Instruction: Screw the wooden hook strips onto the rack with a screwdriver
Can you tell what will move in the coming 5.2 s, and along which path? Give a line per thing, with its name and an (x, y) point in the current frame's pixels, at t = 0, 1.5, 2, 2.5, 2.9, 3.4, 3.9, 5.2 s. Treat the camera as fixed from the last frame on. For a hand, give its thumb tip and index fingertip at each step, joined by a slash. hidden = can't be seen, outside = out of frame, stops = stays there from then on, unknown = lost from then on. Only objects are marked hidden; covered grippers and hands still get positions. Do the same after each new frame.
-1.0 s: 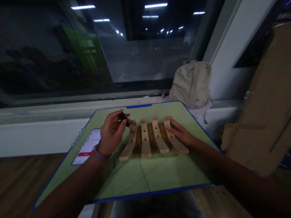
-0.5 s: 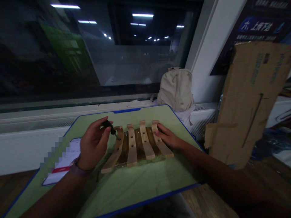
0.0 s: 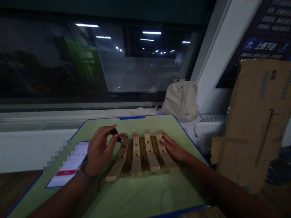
black-handled screwdriver: (118, 137) (112, 134) (113, 134) (118, 137) (117, 137) (118, 137) (119, 137) (118, 133)
left hand: (117, 135)/(116, 126) (115, 134)/(112, 126) (116, 136)/(113, 124) (120, 136)/(118, 128) (117, 134)/(114, 125) (118, 138)/(115, 129) (118, 138)/(115, 128) (117, 134)/(113, 121)

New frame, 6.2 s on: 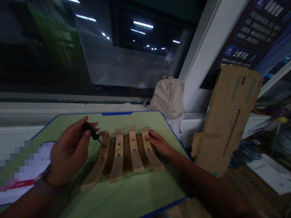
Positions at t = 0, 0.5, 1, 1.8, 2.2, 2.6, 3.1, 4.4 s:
left hand: (93, 133)/(88, 117) (96, 135)/(90, 124) (95, 138)/(91, 129) (95, 138)/(91, 128) (94, 139)/(91, 129) (93, 138)/(92, 130) (92, 137)/(91, 127) (89, 136)/(88, 127)

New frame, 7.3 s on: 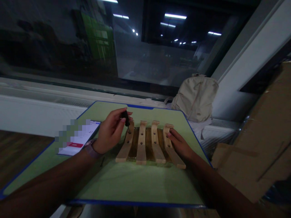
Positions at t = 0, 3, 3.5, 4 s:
right hand: (167, 132)/(162, 131) (190, 137)/(182, 128) (204, 128)/(224, 116) (165, 134)/(161, 130)

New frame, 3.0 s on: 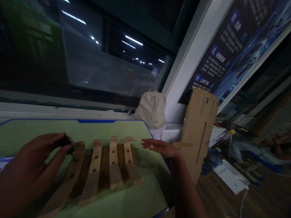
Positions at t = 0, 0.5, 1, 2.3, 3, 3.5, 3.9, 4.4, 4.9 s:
right hand: (149, 145)/(143, 137) (157, 134)/(169, 123) (126, 148)/(122, 144) (126, 149)/(123, 146) stops

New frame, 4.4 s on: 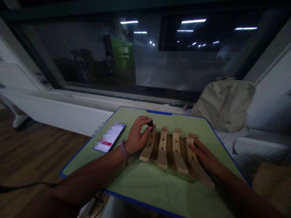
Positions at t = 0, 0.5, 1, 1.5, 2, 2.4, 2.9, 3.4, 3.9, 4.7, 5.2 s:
left hand: (150, 129)/(151, 120) (149, 125)/(150, 117) (149, 124)/(147, 115) (150, 126)/(151, 117) (148, 125)/(149, 111) (150, 126)/(151, 115) (149, 126)/(148, 119) (148, 126)/(146, 117) (148, 125)/(148, 115) (148, 128)/(146, 117) (150, 128)/(150, 117)

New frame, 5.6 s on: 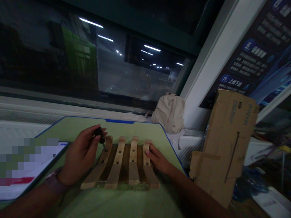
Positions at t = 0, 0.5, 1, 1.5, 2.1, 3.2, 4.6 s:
black-handled screwdriver: (101, 138) (102, 138) (103, 138) (101, 137) (101, 137) (105, 139) (106, 134)
left hand: (100, 137)/(100, 126) (99, 138)/(100, 127) (102, 139)/(102, 127) (99, 136)/(99, 126) (99, 137)/(100, 126) (104, 141)/(110, 133) (108, 125)/(109, 125)

